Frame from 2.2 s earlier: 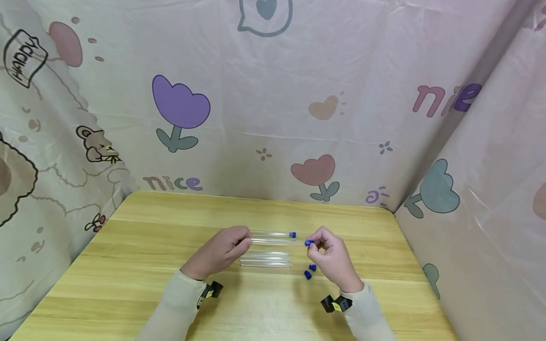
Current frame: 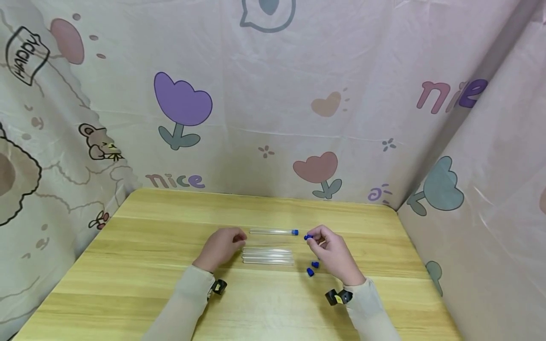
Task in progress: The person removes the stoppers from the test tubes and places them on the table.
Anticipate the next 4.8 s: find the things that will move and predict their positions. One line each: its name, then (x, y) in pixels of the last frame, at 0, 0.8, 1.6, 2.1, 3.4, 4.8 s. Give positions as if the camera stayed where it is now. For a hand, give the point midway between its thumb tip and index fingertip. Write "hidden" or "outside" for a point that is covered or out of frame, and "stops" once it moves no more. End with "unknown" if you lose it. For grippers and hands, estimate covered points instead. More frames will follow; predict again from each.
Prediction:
blue stopper: (308, 237) (322, 242) (321, 249) stops
left hand: (239, 244) (240, 247) (240, 239) (235, 226) (238, 226) (245, 235)
right hand: (302, 241) (317, 245) (318, 249) (316, 237) (305, 236) (304, 238)

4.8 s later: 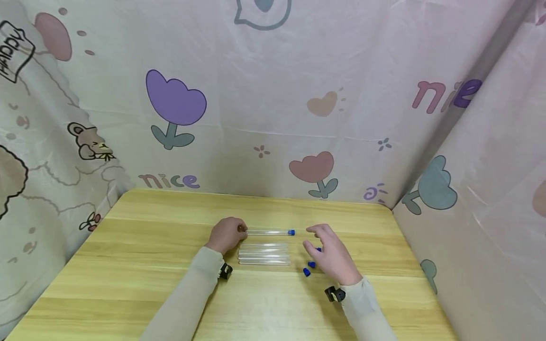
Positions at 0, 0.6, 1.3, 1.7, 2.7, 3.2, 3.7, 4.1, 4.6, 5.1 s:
clear test tube: (267, 232) (266, 223) (278, 229) (280, 231) (280, 229) (275, 225) (277, 227) (278, 228) (276, 230) (275, 231)
blue stopper: (291, 232) (291, 222) (309, 230) (312, 231) (311, 228) (306, 226) (309, 229) stops
right hand: (300, 238) (301, 236) (300, 234) (310, 230) (307, 227) (301, 223) (305, 226) stops

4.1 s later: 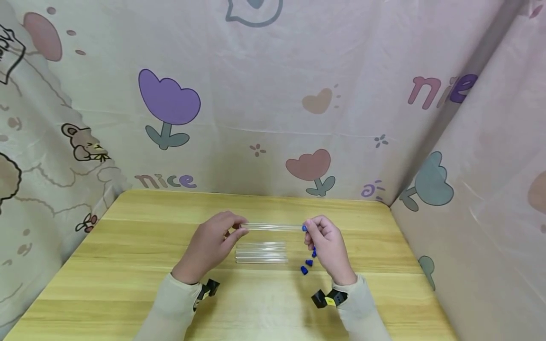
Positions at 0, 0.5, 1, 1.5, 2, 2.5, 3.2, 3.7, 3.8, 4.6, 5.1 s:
left hand: (241, 230) (239, 233) (229, 237) (244, 228) (245, 235) (244, 239) (243, 232) (229, 235) (231, 233) (240, 234) (228, 232)

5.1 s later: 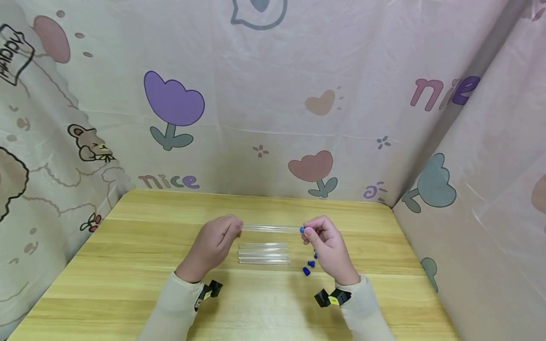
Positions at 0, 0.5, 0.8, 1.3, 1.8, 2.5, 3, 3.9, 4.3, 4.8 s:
clear test tube: (271, 228) (275, 227) (278, 227) (278, 227) (277, 228) (275, 228) (267, 222) (265, 231) (264, 238) (266, 240)
blue stopper: (303, 229) (305, 227) (309, 226) (310, 226) (309, 227) (307, 227) (313, 222) (309, 223) (309, 223) (303, 227)
left hand: (231, 232) (243, 231) (244, 233) (245, 233) (244, 236) (238, 234) (234, 229) (236, 234) (238, 239) (237, 239)

